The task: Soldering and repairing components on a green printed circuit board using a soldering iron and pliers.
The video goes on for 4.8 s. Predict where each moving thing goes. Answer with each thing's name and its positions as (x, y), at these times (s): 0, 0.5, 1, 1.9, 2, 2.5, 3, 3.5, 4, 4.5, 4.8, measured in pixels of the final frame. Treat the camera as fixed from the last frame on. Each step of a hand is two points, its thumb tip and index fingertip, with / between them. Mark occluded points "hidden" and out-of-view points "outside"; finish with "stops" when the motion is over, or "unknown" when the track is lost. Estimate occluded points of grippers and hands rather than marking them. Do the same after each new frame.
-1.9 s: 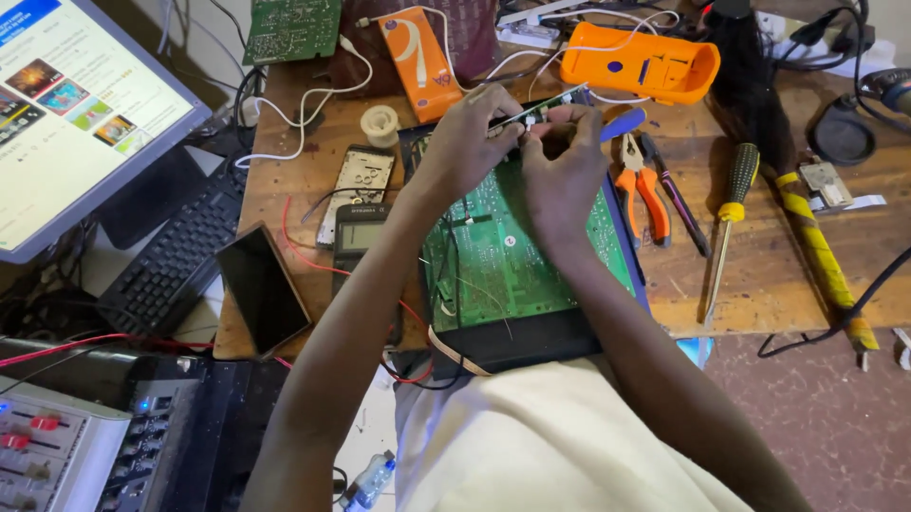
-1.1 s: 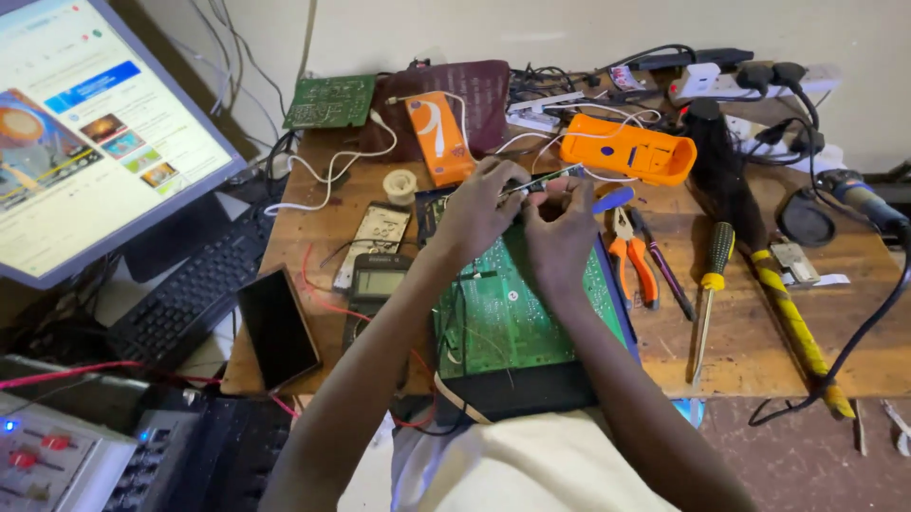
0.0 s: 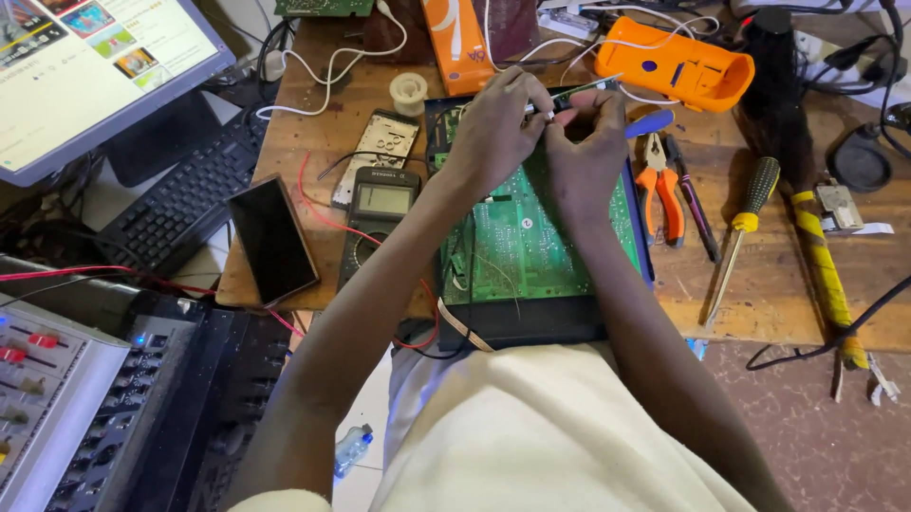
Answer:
blue and grey soldering iron: (902, 117) (902, 117) (902, 117) (902, 117) (902, 117) (902, 117) (902, 117) (902, 117) outside (736, 108) (684, 132)
white wire connector: (548, 115) (550, 121) (557, 132) (561, 123) (565, 121) (563, 123) (563, 131) (555, 131) (565, 132) (571, 119) (565, 116)
left hand: (547, 117)/(547, 112) (548, 120)/(546, 113) (554, 132)/(546, 119) (565, 126)/(549, 124) (567, 128)/(555, 129) (556, 129)/(545, 114) (560, 132)/(557, 125) (558, 136)/(558, 134) (562, 134)/(571, 128) (566, 122)/(572, 108) (555, 117)/(541, 111)
right hand: (562, 126)/(574, 109) (559, 118)/(552, 125) (565, 131)/(561, 137) (564, 121)/(561, 137) (567, 123)/(565, 138) (554, 137)/(557, 146) (575, 134)/(567, 135) (870, 151)/outside outside (774, 131)/(754, 130) (733, 145)/(711, 133)

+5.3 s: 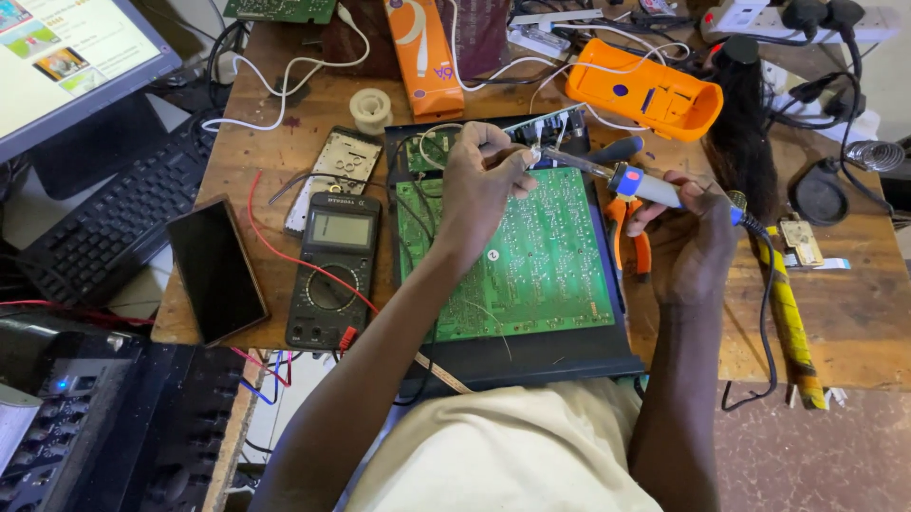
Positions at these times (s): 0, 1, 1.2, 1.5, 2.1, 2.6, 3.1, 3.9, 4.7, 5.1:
blue and grey soldering iron: (643, 185) (633, 191) (631, 192) (627, 193) (625, 191) stops
right hand: (688, 194)/(668, 178) (678, 200)/(658, 191) (676, 202)/(658, 192) (674, 201)/(658, 198) (673, 199)/(658, 200) (670, 198)/(658, 205) (674, 198)/(646, 197) (675, 198)/(669, 205) stops

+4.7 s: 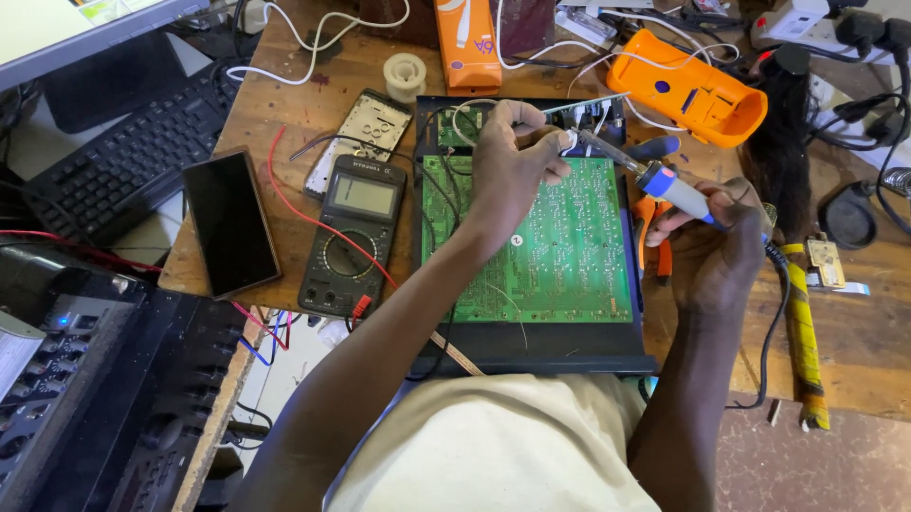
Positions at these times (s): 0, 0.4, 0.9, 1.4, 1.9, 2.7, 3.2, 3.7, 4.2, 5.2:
blue and grey soldering iron: (670, 188) (669, 187) (665, 189) (662, 192) (791, 185) outside outside stops
left hand: (566, 134)/(545, 121) (565, 136)/(545, 123) (563, 134)/(543, 121) (561, 134)/(543, 121) (563, 136)/(545, 124) (579, 146)/(574, 141) (559, 150)/(562, 139) (551, 140)/(560, 114) (554, 107)/(564, 130) (557, 121)/(568, 119)
right hand: (715, 201)/(707, 208) (715, 201)/(708, 207) (707, 203)/(701, 206) (701, 209)/(693, 205) (836, 226)/(822, 223) outside (777, 211)/(789, 211) (560, 142)/(560, 141) (578, 145)/(583, 146) (567, 136)/(560, 135)

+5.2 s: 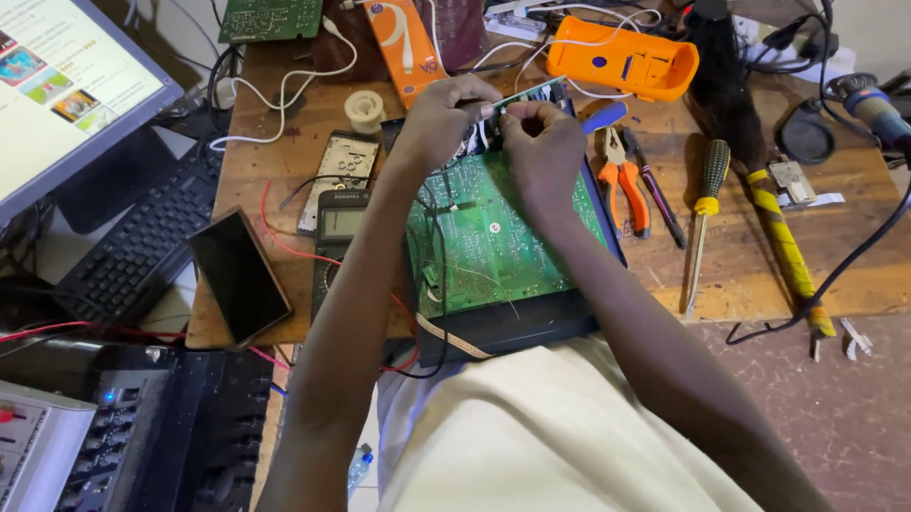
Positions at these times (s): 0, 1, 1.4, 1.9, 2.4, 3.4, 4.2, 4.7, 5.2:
left hand: (492, 106)/(503, 103) (482, 105)/(498, 100) (487, 98)/(505, 99) (496, 121)/(496, 105) (489, 116)/(514, 100) (508, 107)/(487, 125) (493, 115)/(496, 110) (485, 111)/(495, 95) (504, 112)/(497, 115)

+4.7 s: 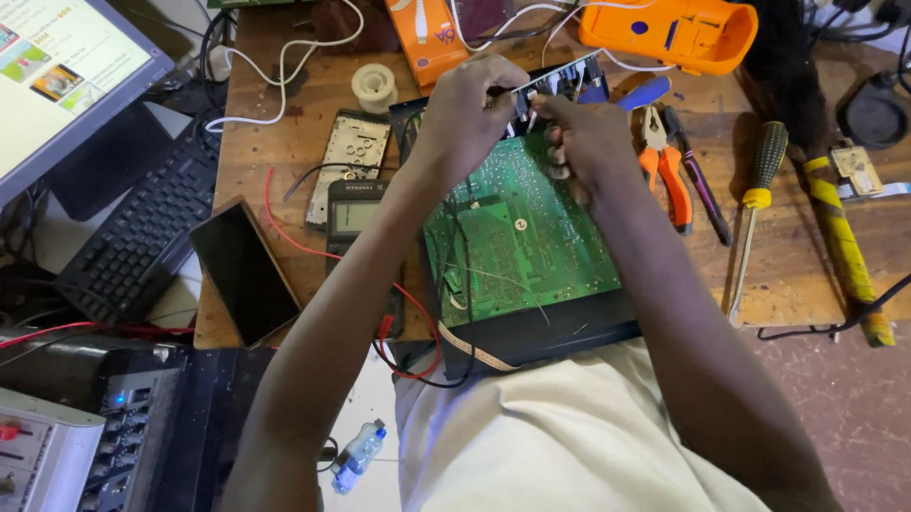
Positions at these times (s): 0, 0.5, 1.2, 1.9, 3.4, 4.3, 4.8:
left hand: (514, 98)/(527, 80) (538, 100)/(530, 105) (514, 82)/(521, 59) (514, 88)/(519, 80) (528, 88)/(537, 77) (513, 85)/(525, 78) (513, 85)/(525, 78)

